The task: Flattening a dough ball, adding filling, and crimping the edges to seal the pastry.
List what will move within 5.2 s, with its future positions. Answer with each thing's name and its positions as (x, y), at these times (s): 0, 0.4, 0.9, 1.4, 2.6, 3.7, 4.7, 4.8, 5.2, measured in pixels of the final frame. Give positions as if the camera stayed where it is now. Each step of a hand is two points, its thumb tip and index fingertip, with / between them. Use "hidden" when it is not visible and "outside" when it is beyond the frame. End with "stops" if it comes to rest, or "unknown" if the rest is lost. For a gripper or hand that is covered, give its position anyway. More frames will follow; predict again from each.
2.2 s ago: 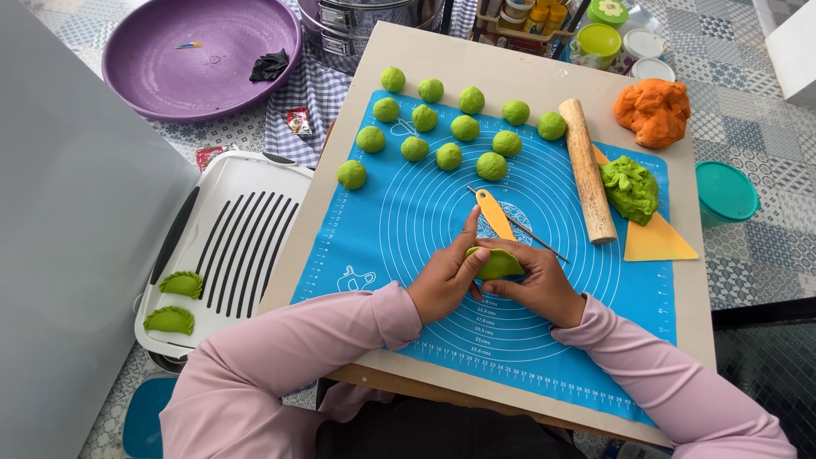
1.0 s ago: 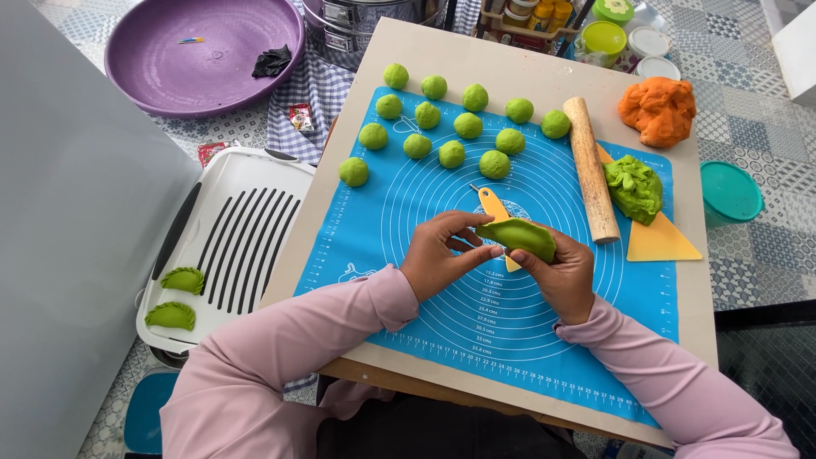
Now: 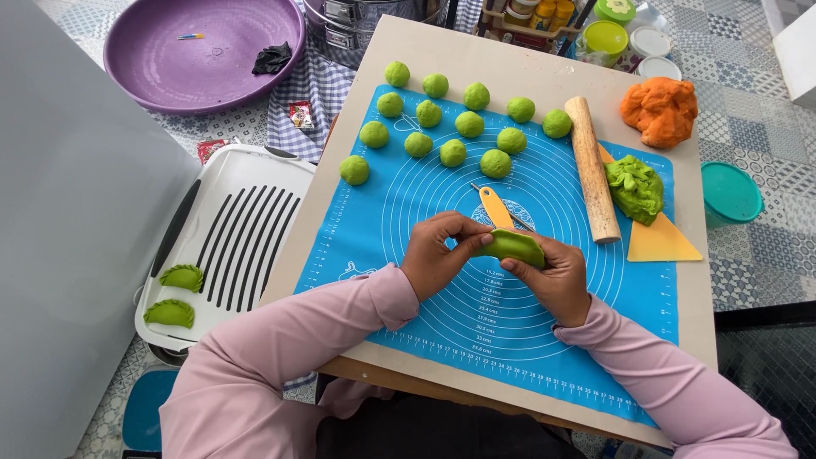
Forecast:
green half-moon pastry: (511, 247) (509, 249) (511, 252) (504, 256) (499, 245) (498, 258) (500, 264) stops
left hand: (489, 235)/(489, 231) (500, 249)/(495, 208) (493, 243)/(495, 233) (506, 267)/(518, 238) (506, 263)/(512, 249) (507, 278)/(510, 265) (506, 282)/(511, 257) (508, 285)/(512, 261) (504, 283)/(510, 253)
right hand: (504, 262)/(509, 234) (503, 263)/(507, 236) (501, 266)/(505, 242) (520, 278)/(513, 220) (539, 248)/(512, 208) (523, 247)/(497, 229) (540, 261)/(506, 224) (511, 263)/(499, 242) (522, 253)/(511, 250)

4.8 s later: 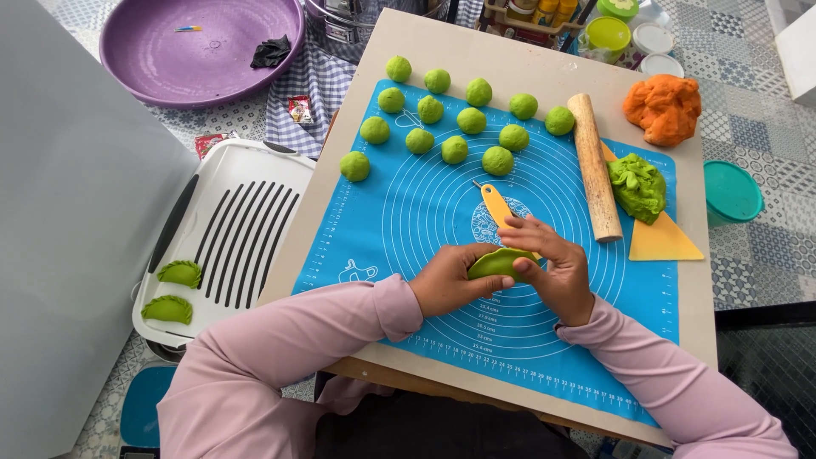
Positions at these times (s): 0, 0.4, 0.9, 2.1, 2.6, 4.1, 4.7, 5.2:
green half-moon pastry: (502, 264) (501, 265) (502, 256) (506, 265) (505, 259) (508, 274) stops
right hand: (514, 262)/(501, 240) (525, 252)/(514, 248) (527, 248)/(519, 257) (517, 251)/(512, 252) (523, 245)/(514, 244) (520, 256)/(511, 258) (516, 265)/(511, 262) (518, 268)/(509, 248)

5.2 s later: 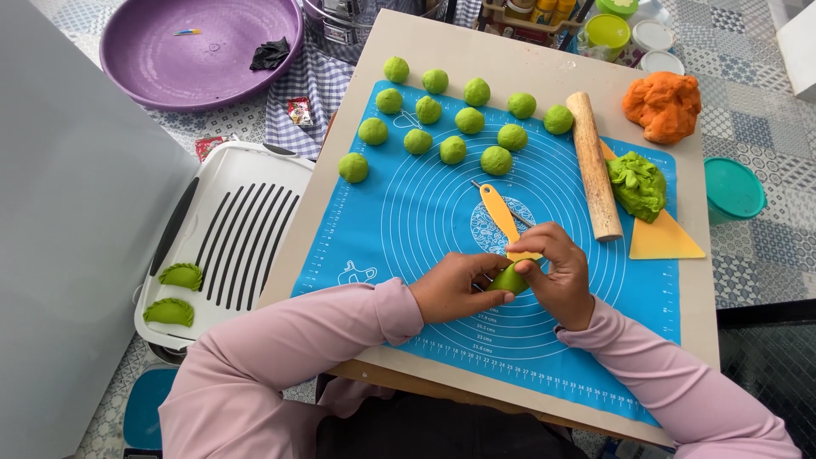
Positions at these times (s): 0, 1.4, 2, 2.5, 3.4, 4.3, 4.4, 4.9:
right hand: (518, 268)/(509, 248) (521, 264)/(518, 261) (523, 264)/(520, 253) (533, 269)/(518, 247) (518, 270)/(511, 265) (525, 260)/(517, 239) (520, 258)/(515, 250) (519, 269)/(508, 249)

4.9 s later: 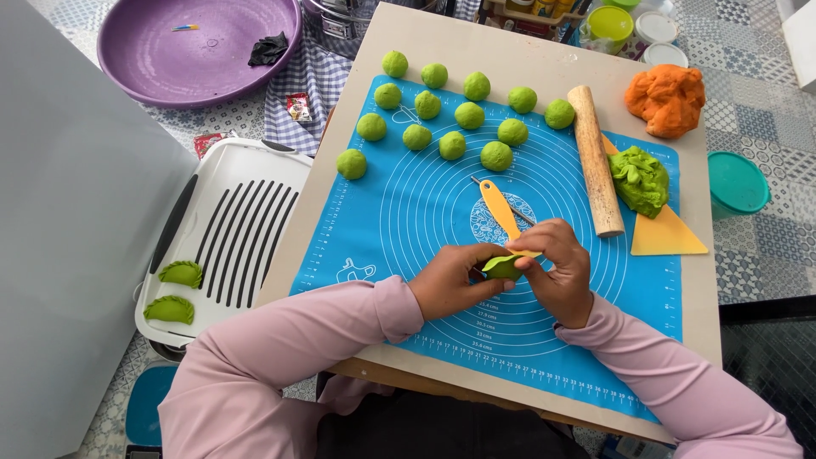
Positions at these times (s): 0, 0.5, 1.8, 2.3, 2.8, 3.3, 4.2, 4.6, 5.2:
green half-moon pastry: (504, 266) (505, 260) (501, 262) (504, 260) (497, 258) (498, 248) (507, 246) (508, 246) (499, 248)
left hand: (510, 284)/(514, 258) (510, 278)/(512, 251) (503, 260)/(512, 240) (493, 248)/(508, 231) (503, 256)/(503, 214) (491, 236)/(504, 226) (503, 264)/(501, 210) (507, 253)/(516, 238) (508, 260)/(509, 235)
right hand: (519, 266)/(507, 246) (523, 264)/(513, 235) (517, 259)/(508, 243) (528, 256)/(508, 229) (515, 251)/(511, 246) (488, 266)/(493, 230) (499, 262)/(509, 236) (498, 266)/(507, 237) (522, 243)/(502, 227)

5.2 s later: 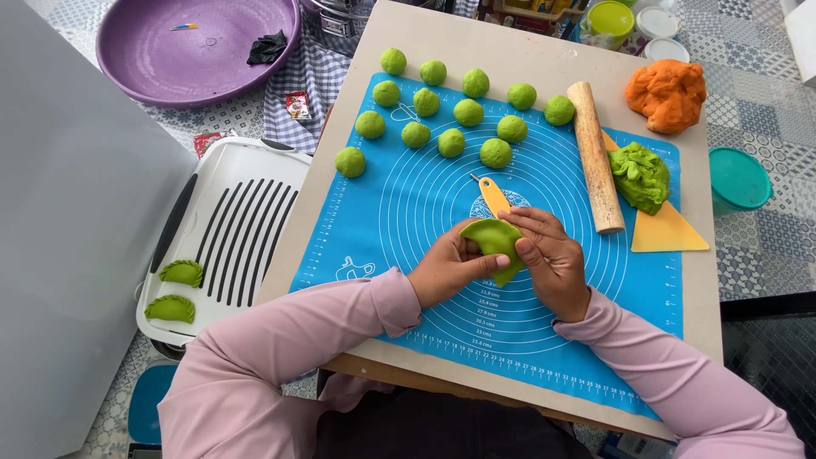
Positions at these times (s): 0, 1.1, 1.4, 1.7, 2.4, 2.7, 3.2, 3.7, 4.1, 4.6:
green half-moon pastry: (498, 246) (509, 265) (508, 272) (507, 278) (506, 269) stops
left hand: (508, 257)/(508, 232) (513, 283)/(517, 254) (512, 288)/(517, 261) (509, 290)/(515, 267) (512, 282)/(515, 252) stops
right hand: (521, 241)/(501, 224) (525, 241)/(494, 222) (523, 248)/(495, 224) (514, 252)/(501, 251) (515, 244)/(513, 244) (525, 252)/(508, 225) (527, 251)/(507, 235) (521, 250)/(509, 239) stops

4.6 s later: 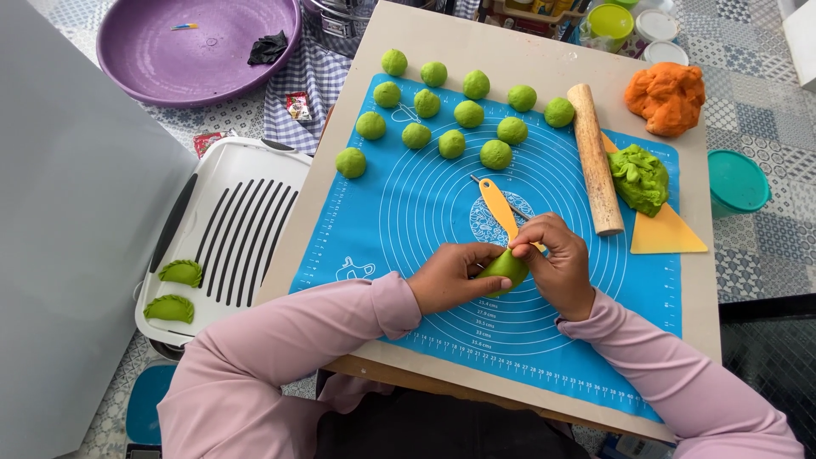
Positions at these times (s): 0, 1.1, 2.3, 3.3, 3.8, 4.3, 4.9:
green half-moon pastry: (505, 269) (505, 261) (506, 260) (502, 254) (503, 258) (505, 260) (500, 253)
left hand: (510, 282)/(512, 253) (512, 277)/(513, 244) (511, 276)/(514, 243) (506, 268)/(507, 239) (509, 273)/(509, 243) (510, 274)/(513, 244) (504, 265)/(505, 236)
right hand: (514, 247)/(509, 244) (516, 237)/(508, 234) (520, 242)/(519, 241) (517, 234)/(517, 220) (518, 234)/(511, 227) (518, 231)/(514, 238) (520, 234)/(519, 232)

